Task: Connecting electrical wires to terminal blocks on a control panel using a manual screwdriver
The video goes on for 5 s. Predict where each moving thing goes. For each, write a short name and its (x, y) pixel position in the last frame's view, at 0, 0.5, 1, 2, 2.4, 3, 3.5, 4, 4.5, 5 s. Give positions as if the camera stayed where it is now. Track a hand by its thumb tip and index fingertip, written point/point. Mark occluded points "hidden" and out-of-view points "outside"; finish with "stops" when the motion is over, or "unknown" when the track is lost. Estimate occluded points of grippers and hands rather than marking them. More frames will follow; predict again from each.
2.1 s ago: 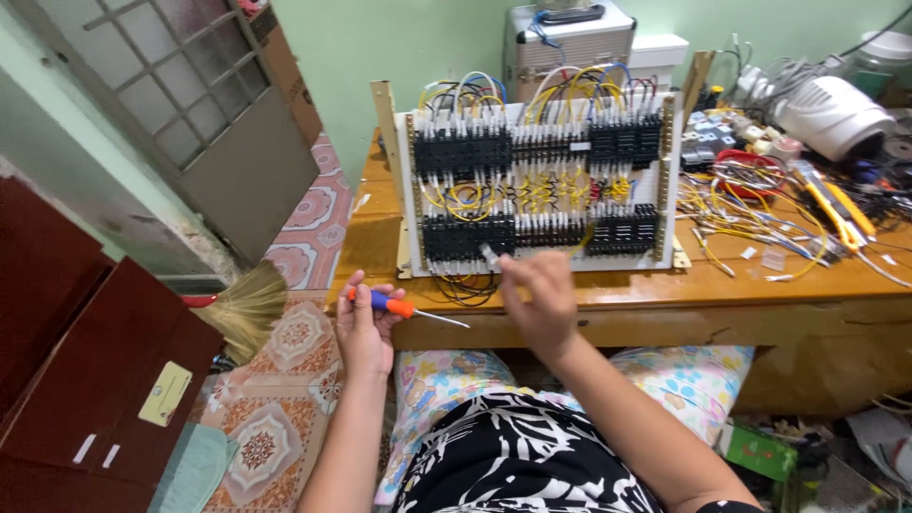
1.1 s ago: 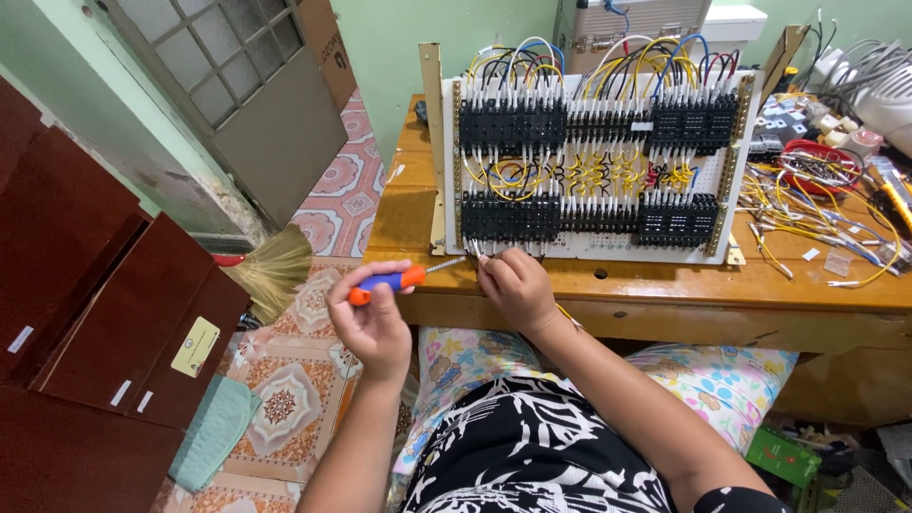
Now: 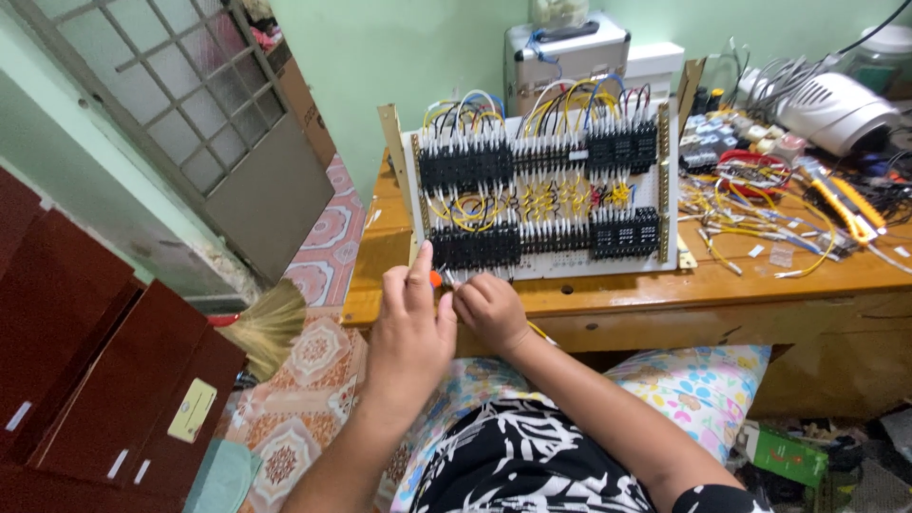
orange and blue screwdriver: (436, 279) (428, 284) (429, 285) (382, 305) (378, 318) (380, 323) (389, 324) stops
left hand: (445, 294)/(425, 242) (434, 287)/(418, 272) (439, 299)/(413, 247) (369, 311)/(367, 315) (354, 326)/(355, 328) (357, 329)/(360, 330) (369, 331)/(361, 324) stops

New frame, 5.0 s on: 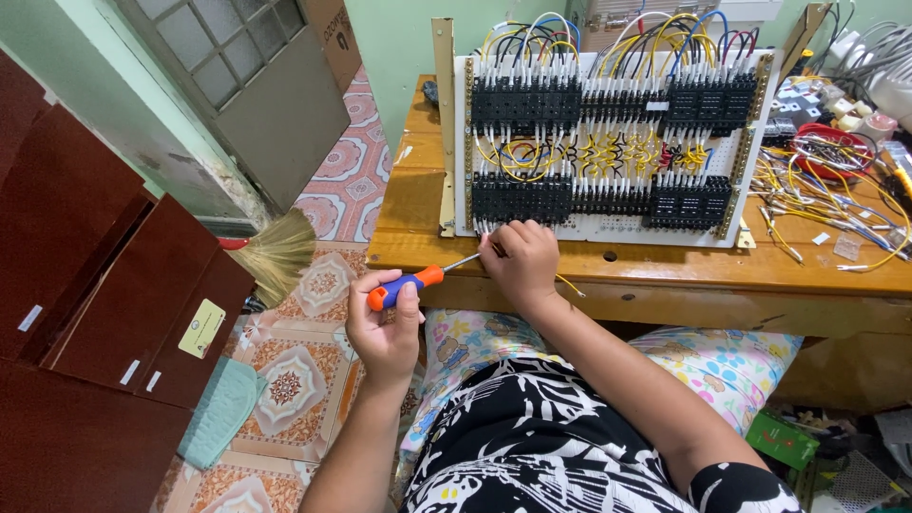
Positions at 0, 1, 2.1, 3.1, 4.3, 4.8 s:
orange and blue screwdriver: (426, 276) (463, 246) (474, 235) (472, 236) (483, 241) (481, 243)
yellow wire with white ends: (539, 266) (538, 267) (536, 262) (504, 246) (535, 269) (537, 271)
left hand: (406, 285)/(396, 273) (470, 261)/(455, 247) (477, 250)/(463, 220) (477, 256)/(465, 228) (486, 266)/(481, 241) (485, 268)/(479, 245)
right hand: (487, 238)/(494, 245) (488, 234)/(494, 240) (486, 229)/(497, 241) (505, 239)/(510, 240) (581, 267)/(580, 252) (556, 300)/(549, 287)

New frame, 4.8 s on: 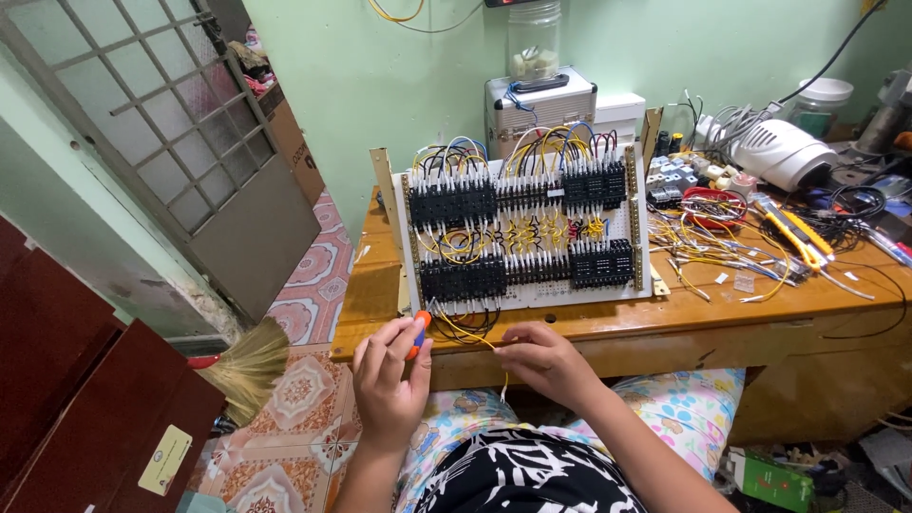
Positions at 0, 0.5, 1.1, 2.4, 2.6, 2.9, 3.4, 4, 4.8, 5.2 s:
orange and blue screwdriver: (422, 322) (420, 320) (458, 313) (516, 295) (518, 298) (526, 311) (526, 300) (520, 295) (521, 297) (530, 301)
yellow wire with white ends: (486, 342) (484, 342) (491, 310) (463, 323) (466, 317) hidden hidden hidden hidden hidden
left hand: (430, 344)/(418, 323) (427, 344)/(417, 324) (456, 342)/(444, 322) (527, 327)/(533, 300) (534, 327)/(528, 310) (531, 321)/(539, 280) (533, 312)/(524, 274) (530, 304)/(513, 261) (537, 308)/(515, 270) (541, 307)/(544, 276)
right hand: (506, 365)/(496, 354) (504, 363)/(497, 352) (537, 290)/(529, 278) (519, 300)/(520, 307) stops

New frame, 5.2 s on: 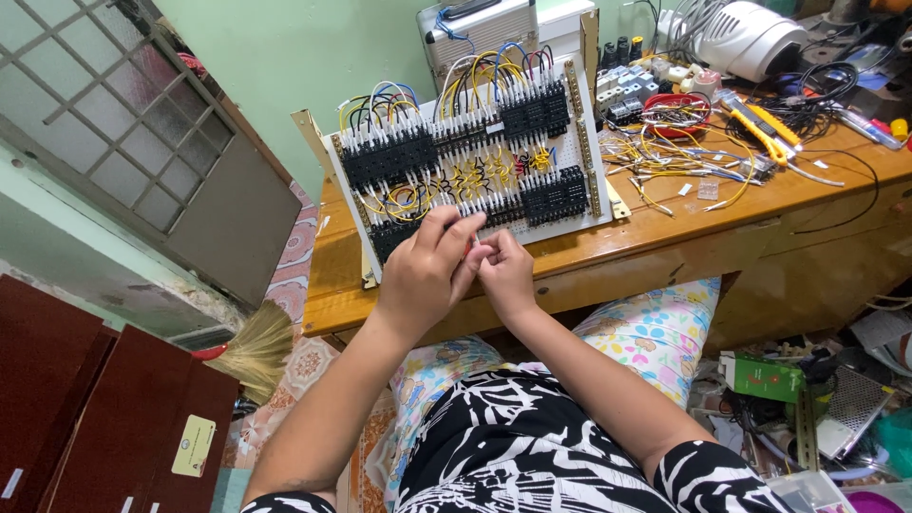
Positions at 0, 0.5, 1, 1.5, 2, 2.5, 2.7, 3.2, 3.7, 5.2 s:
orange and blue screwdriver: (469, 245) (461, 238) (459, 231) (460, 232) (454, 235) (456, 234) hidden hidden hidden (464, 244)
left hand: (482, 249)/(479, 217) (470, 246)/(464, 217) (470, 238)/(466, 199) (479, 254)/(479, 220) (469, 251)/(473, 231) (470, 252)/(470, 236) (464, 253)/(468, 224) (464, 251)/(467, 226) (464, 252)/(469, 221) (467, 282)/(460, 271)

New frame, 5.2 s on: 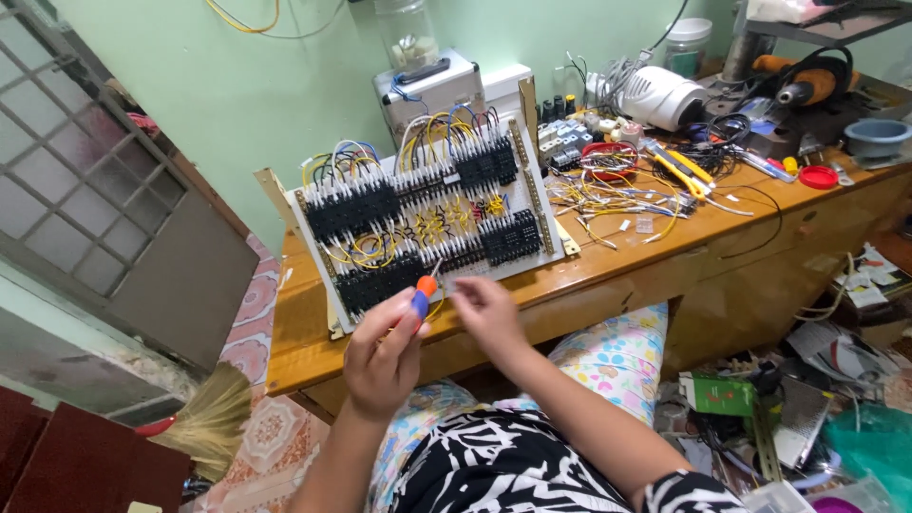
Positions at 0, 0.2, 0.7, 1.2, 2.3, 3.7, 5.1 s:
orange and blue screwdriver: (425, 288) (392, 328) (368, 366) (352, 375) (358, 382) (324, 356) (320, 335)
yellow wire with white ends: hidden hidden (600, 194) (610, 166) (625, 173) (403, 336) (385, 328)
left hand: (430, 324)/(423, 314) (364, 367)/(336, 347) (334, 391)/(310, 367) (317, 399)/(294, 379) (319, 398)/(294, 382) (317, 388)/(292, 382) (323, 365)/(302, 352)
right hand: (450, 297)/(450, 283) (573, 215)/(566, 220) (573, 181)/(588, 189) (589, 159)/(592, 156) (616, 164)/(608, 155) (397, 332)/(403, 333) (382, 327)/(385, 327)

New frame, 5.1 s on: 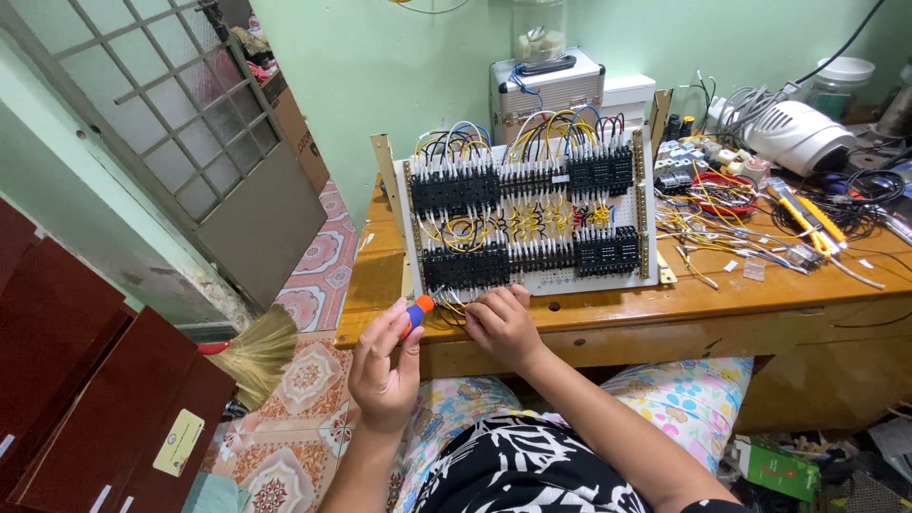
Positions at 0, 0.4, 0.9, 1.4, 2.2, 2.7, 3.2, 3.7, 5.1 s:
orange and blue screwdriver: (423, 305) (436, 308) (490, 298) (490, 297) hidden hidden (496, 287) (489, 285) hidden
yellow wire with white ends: (469, 312) (488, 312) (516, 305) (516, 304) (524, 313) (515, 311) (513, 309) (509, 308) hidden
left hand: (419, 334)/(406, 317) (428, 336)/(412, 320) (488, 325)/(479, 308) (490, 324)/(484, 306) (522, 303)/(515, 293) (504, 313)/(506, 268) (498, 297)/(493, 261) (495, 291)/(479, 239) (509, 308)/(525, 288)
right hand: (466, 310)/(469, 312) (486, 315)/(491, 319) (525, 308)/(522, 308) (524, 308)/(522, 308) (519, 306)/(520, 309) (517, 309)/(517, 310) (515, 308)/(516, 309) (510, 309)/(511, 306) (513, 305)/(520, 305)

